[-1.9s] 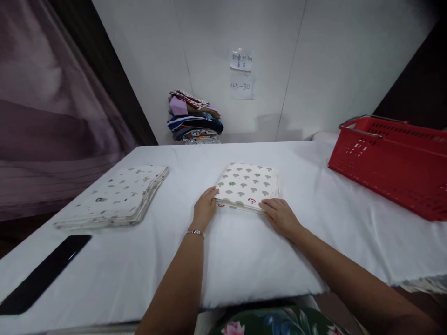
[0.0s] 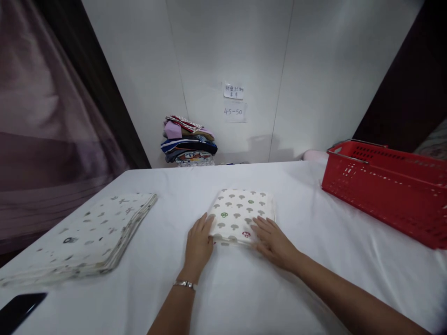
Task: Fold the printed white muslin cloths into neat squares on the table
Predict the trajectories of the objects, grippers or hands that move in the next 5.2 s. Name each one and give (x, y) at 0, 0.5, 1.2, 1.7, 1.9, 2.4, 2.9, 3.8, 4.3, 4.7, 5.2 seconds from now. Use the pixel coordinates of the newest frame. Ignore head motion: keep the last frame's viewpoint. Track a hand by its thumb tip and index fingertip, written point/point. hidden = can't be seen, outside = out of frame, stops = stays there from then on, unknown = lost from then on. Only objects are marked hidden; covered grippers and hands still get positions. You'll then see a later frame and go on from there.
white mushroom-print muslin cloth: (242, 214) (243, 216) (243, 218) (245, 217) (246, 218) (252, 231) (252, 232) (253, 230) (252, 233) (254, 233) (264, 214)
left hand: (206, 237)/(213, 218) (205, 242)/(218, 223) (205, 243)/(219, 224) (206, 243)/(219, 223) (206, 239)/(219, 221) (214, 223)/(212, 212) (228, 252)/(219, 240) (223, 259)/(221, 261) (228, 240)/(217, 239) (233, 239)/(228, 246) (243, 240)/(243, 238)
right hand: (255, 245)/(249, 227) (248, 220)/(251, 206) (227, 204)/(229, 195) (245, 198)/(247, 191) (255, 200)/(257, 193) (282, 229)/(279, 223) (274, 229)/(271, 211) (231, 278)/(219, 255) (273, 227)/(272, 212) (273, 224)/(273, 208) (271, 211)/(265, 200)

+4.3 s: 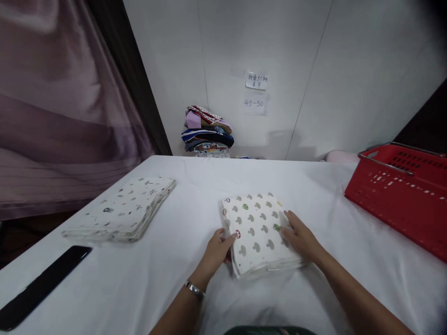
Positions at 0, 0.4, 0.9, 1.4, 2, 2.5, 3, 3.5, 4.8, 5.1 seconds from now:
white mushroom-print muslin cloth: (261, 230) (263, 230) (275, 213) (278, 208) (277, 211) (278, 210) (278, 210) (278, 209) (276, 214) (276, 214)
left hand: (237, 232)/(226, 229) (242, 232)/(236, 237) (251, 235)/(251, 232) (245, 218)/(248, 217) (253, 221)/(255, 224) (254, 221)/(255, 225) (247, 213)/(248, 217) (266, 221)/(260, 225) (260, 220)/(255, 224) (257, 217)/(252, 220)
right hand: (283, 227)/(283, 212) (284, 225)/(285, 208) (283, 211)/(278, 199) (282, 241)/(268, 227) (294, 239)/(277, 227) (291, 240)/(276, 232) (292, 252)/(274, 236) (286, 252)/(274, 235) (274, 201)/(275, 194) (265, 199)/(266, 191)

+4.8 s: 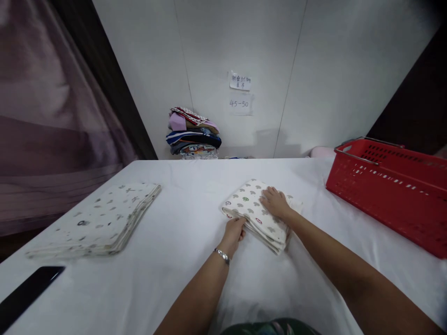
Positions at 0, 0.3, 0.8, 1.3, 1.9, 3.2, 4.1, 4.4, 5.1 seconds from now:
right hand: (261, 199)/(261, 192) (252, 197)/(253, 189) (242, 197)/(244, 190) (234, 208)/(231, 201) (240, 224)/(235, 209) (249, 221)/(239, 207) (249, 213)/(246, 217) (251, 210)/(247, 214) (258, 214)/(255, 206)

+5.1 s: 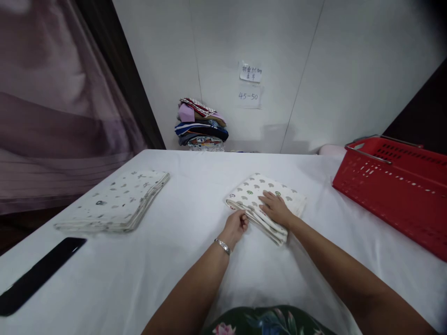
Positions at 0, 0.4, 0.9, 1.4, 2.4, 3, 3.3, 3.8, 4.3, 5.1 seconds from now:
white mushroom-print muslin cloth: (266, 203) (266, 204) (264, 204) (263, 202) (260, 202) (267, 214) (265, 213) (263, 213) (268, 217) (261, 203)
left hand: (246, 210)/(243, 214) (247, 207)/(242, 212) (242, 205)/(237, 210) (235, 206)/(233, 213) (249, 215)/(248, 205) (249, 236)/(262, 228) (262, 259)/(269, 244) (266, 264)/(273, 252) (237, 197)/(230, 188) (237, 208)/(231, 198)
right hand: (261, 206)/(259, 198) (251, 202)/(249, 192) (242, 196)/(242, 189) unknown

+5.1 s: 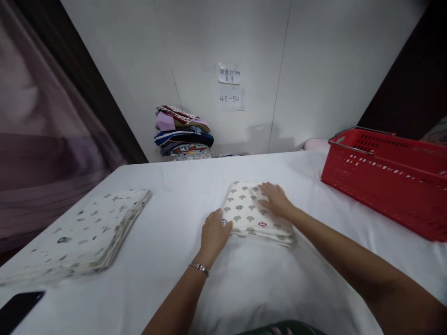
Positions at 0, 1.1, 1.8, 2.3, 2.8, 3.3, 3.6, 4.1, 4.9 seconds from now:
white mushroom-print muslin cloth: (254, 210) (257, 210) (258, 210) (290, 229) (253, 228) (249, 218) (245, 215) stops
left hand: (230, 221)/(222, 209) (220, 236)/(235, 218) (239, 234)/(240, 213) (245, 228)/(229, 191) (223, 208)/(207, 203) (220, 203)/(207, 188) (219, 216)/(213, 208) (229, 248)/(231, 233) (222, 252)/(231, 232)
right hand: (260, 202)/(258, 188) (284, 240)/(267, 225) (297, 219)/(274, 202) (346, 187)/(355, 140) (265, 197)/(270, 183) (271, 206)/(277, 193) (278, 205)/(280, 198) (290, 234)/(285, 220) (293, 232)/(283, 218)

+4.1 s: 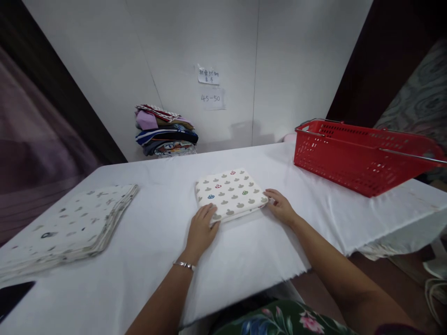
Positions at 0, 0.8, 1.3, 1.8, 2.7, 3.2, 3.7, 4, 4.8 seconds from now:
white mushroom-print muslin cloth: (230, 194) (229, 194) (228, 195) (226, 194) (227, 197) (228, 197) (230, 197) (219, 196) (215, 199)
left hand: (217, 220)/(218, 208) (211, 225)/(218, 208) (210, 226)/(218, 211) (226, 215)/(221, 203) (222, 196)/(215, 189) (222, 196)/(215, 189) (209, 200)/(198, 194) (195, 183)/(189, 174) (198, 210)/(200, 205)
right hand: (267, 204)/(263, 194) (270, 202)/(261, 193) (253, 214)/(246, 201) (234, 197)/(236, 186) (232, 192)/(235, 182) (233, 184)/(232, 177) (251, 190)/(254, 179) (238, 216)/(243, 196) (246, 201)/(245, 203)

